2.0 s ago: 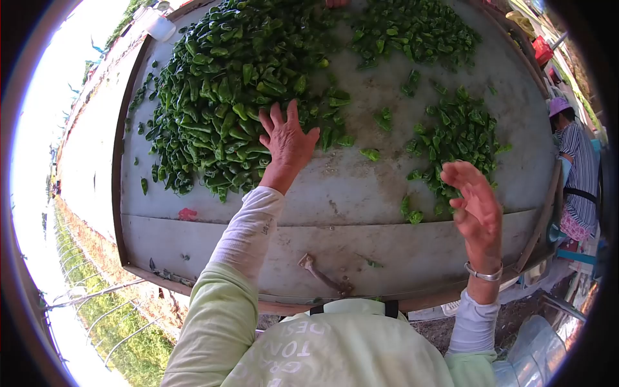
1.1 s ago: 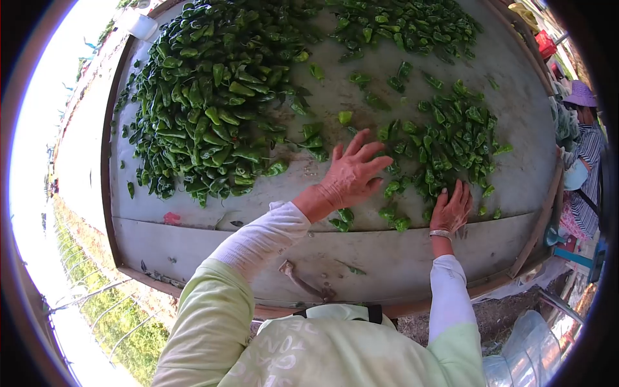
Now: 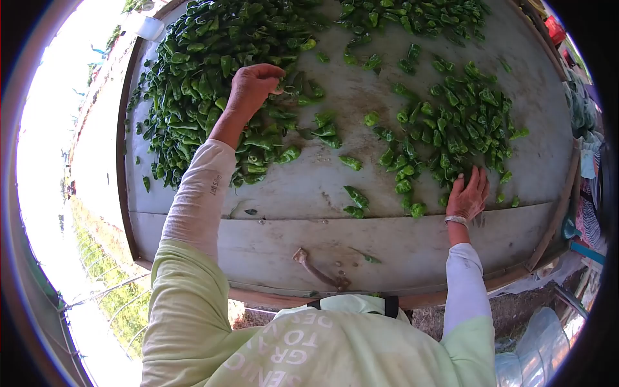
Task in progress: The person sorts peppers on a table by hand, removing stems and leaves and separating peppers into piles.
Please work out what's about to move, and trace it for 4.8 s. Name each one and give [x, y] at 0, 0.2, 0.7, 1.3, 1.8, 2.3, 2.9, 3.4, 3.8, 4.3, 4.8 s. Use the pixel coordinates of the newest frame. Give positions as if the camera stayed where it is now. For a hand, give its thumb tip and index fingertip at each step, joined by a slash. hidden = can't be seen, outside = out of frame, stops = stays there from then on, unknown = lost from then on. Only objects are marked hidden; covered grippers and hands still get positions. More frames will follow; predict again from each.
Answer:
bunch of pepper stems and leaves: [278, 88] [283, 93] [293, 111] [307, 133] [229, 176] hidden hidden hidden hidden hidden hidden
left hand: [278, 82]/[283, 74] [281, 96]/[285, 87] [287, 98]/[290, 91] [299, 138]/[302, 130] [226, 182]/[227, 174] [168, 274]/[151, 272] [369, 144]/[364, 101] [351, 233]/[344, 180] [394, 198]/[394, 143] [451, 119]/[463, 90] [400, 108]/[383, 67]

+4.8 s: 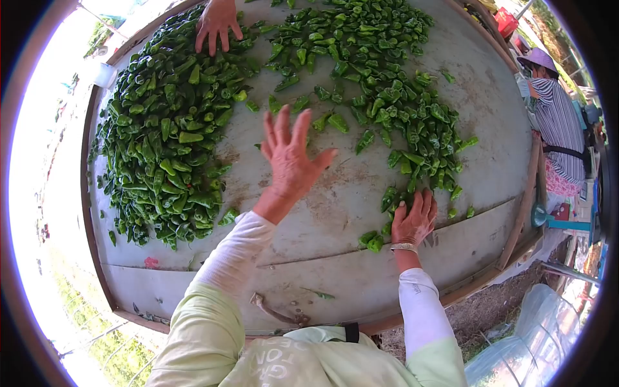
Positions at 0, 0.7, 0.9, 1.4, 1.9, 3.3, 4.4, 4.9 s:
small dark pepper stem: hidden [300, 110] [299, 98] [278, 129] [260, 156] hidden hidden hidden
left hand: [327, 152]/[304, 113] [305, 125]/[303, 113] [301, 113]/[300, 106] [273, 130]/[274, 125] [252, 162]/[251, 159] [243, 226]/[218, 203] [177, 212]/[169, 203] [189, 203]/[189, 199]

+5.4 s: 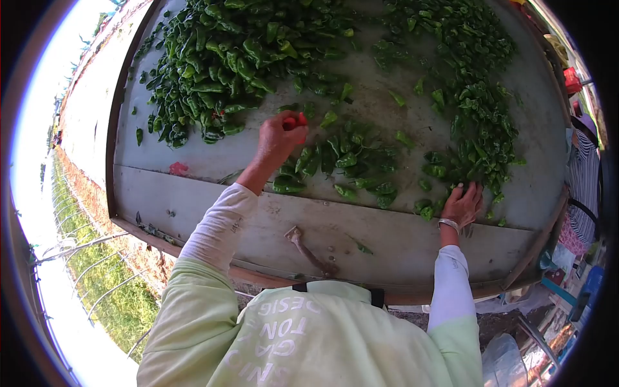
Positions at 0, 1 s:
long red pepper: [301, 120] [340, 148]
small red pepper: [289, 122] [336, 148]
left hand: [304, 127]/[302, 121] [343, 158]/[341, 150]

